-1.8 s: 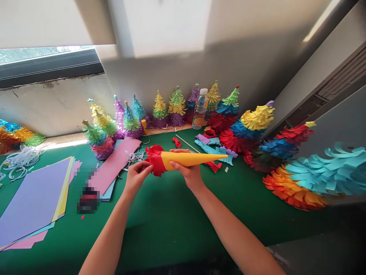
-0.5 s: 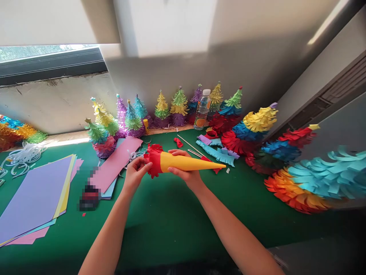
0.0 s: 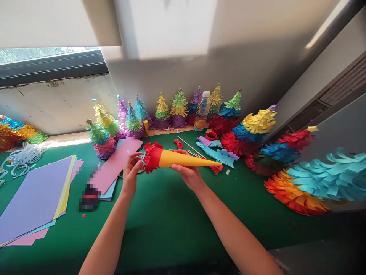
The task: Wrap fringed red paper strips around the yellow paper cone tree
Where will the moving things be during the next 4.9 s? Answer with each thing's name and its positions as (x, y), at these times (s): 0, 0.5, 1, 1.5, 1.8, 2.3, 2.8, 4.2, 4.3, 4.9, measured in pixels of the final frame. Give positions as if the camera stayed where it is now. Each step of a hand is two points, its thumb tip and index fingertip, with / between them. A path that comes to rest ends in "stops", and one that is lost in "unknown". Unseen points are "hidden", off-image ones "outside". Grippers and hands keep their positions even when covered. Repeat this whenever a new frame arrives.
yellow paper cone with red fringe: (176, 159) (178, 157) (173, 163) (168, 159) (171, 157) (163, 157) (166, 157) (160, 159) stops
fringed red paper strip: hidden hidden hidden hidden hidden hidden hidden (163, 181) (164, 180) (164, 174)
left hand: (141, 160)/(141, 154) (149, 161)/(156, 158) (160, 170)/(159, 158) (165, 173)/(163, 161) (170, 181)/(166, 158) (167, 175)/(167, 164) (167, 175)/(164, 158) (156, 184)/(163, 172) (157, 183)/(162, 181) (149, 167)/(154, 166)
right hand: (173, 165)/(173, 152) (184, 155)/(177, 147) (170, 165)/(170, 153) (165, 174)/(166, 154) (163, 171)/(172, 152) (165, 172)/(166, 152) (161, 173)/(165, 157) (172, 181)/(167, 182) (172, 180)/(168, 179) (172, 172)/(176, 171)

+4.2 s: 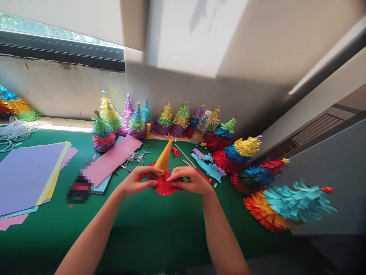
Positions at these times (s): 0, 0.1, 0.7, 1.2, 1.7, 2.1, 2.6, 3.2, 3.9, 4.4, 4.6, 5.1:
fringed red paper strip: (164, 182) (164, 181) (161, 176) (158, 178) (158, 178) (158, 178) (158, 179) (159, 180) (159, 178) (158, 181) (158, 181) (159, 175)
left hand: (158, 183)/(164, 173) (157, 183)/(161, 182) (148, 167)/(153, 167) (146, 169)/(152, 171) (145, 169)/(151, 171) (146, 170)/(150, 172) (147, 171)/(152, 172) (156, 176)/(160, 167) (161, 175)/(159, 168) (160, 179)/(161, 169) (159, 179)/(160, 167) (150, 164)/(149, 152)
right hand: (173, 183)/(167, 183) (171, 182)/(166, 181) (169, 176)/(172, 176) (168, 176)/(170, 177) (168, 177)/(171, 178) (168, 179)/(171, 180) (165, 177)/(169, 177) (163, 177)/(165, 172) (167, 176)/(167, 177) (165, 177)/(165, 178) (165, 177)/(165, 179) (167, 172)/(166, 173)

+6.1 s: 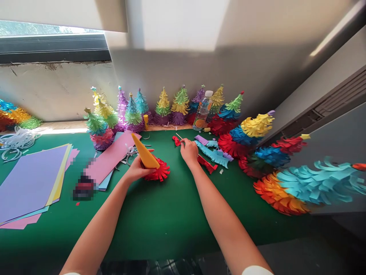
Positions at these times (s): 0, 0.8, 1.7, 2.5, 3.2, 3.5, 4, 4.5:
yellow paper cone with red fringe: (148, 158) (144, 155) (145, 155) (151, 154) (156, 149) (157, 147) (157, 145) (158, 143)
small red paper scrap: (177, 141) (159, 160) (160, 160) hidden hidden hidden hidden (176, 146)
left hand: (157, 171)/(154, 150) (155, 167)/(150, 147) (155, 166)/(151, 149) (149, 167)/(154, 151) (155, 159)/(157, 148) (156, 158)/(157, 148) (153, 155)/(150, 142) (149, 153)/(148, 147)
right hand: (182, 143)/(179, 142) (159, 168)/(160, 166) (157, 165)/(157, 161) (156, 165)/(155, 158) (160, 158)/(158, 152) (162, 157)/(159, 150) (173, 147)/(173, 142) (178, 150)/(177, 140)

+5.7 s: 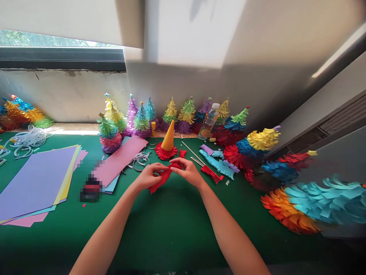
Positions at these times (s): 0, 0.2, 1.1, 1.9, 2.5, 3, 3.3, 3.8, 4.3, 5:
fringed red paper strip: (162, 177) (164, 178) (169, 170) (168, 171) (168, 170) (167, 168) (166, 167) (166, 170) (182, 161) (169, 173)
left hand: (160, 178)/(171, 171) (161, 181)/(172, 174) (165, 173)/(165, 166) (168, 172)/(170, 170) (168, 170)/(169, 169) (164, 169)/(165, 167) (163, 169)/(161, 158) (165, 171)/(162, 166) (167, 171)/(168, 163) (159, 176)/(162, 176)
right hand: (171, 168)/(170, 162) (172, 168)/(170, 164) (175, 175)/(174, 166) (173, 173)/(170, 170) (171, 174)/(172, 172) (173, 171)/(171, 169) (174, 170)/(171, 164) (172, 174)/(168, 170) (179, 163)/(177, 157) (196, 155)/(194, 156)

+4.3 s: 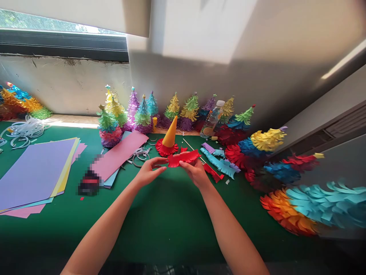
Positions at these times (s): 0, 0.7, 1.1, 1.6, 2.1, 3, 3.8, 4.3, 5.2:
fringed red paper strip: (183, 158) (169, 170) (170, 175) (164, 179) (167, 175) (167, 174) (164, 180) (165, 177) (166, 171)
thin wooden stick: (190, 146) (190, 146) (194, 146) (168, 179) (173, 175) (171, 173) (169, 174) (170, 173) (171, 168)
left hand: (168, 168)/(168, 160) (159, 173)/(161, 172) (158, 174)/(163, 175) (158, 175)/(160, 177) (160, 174)/(161, 176) (158, 172)/(162, 173) (159, 175)/(162, 176) (157, 173)/(161, 175) (157, 169)/(162, 171)
right hand: (180, 160)/(178, 154) (197, 153)/(195, 154) (202, 150)/(200, 152) (178, 176)/(179, 180) (179, 173)/(178, 175) (177, 171)/(172, 172) (178, 171)/(174, 173) (177, 171)/(173, 174) (174, 169)/(172, 169)

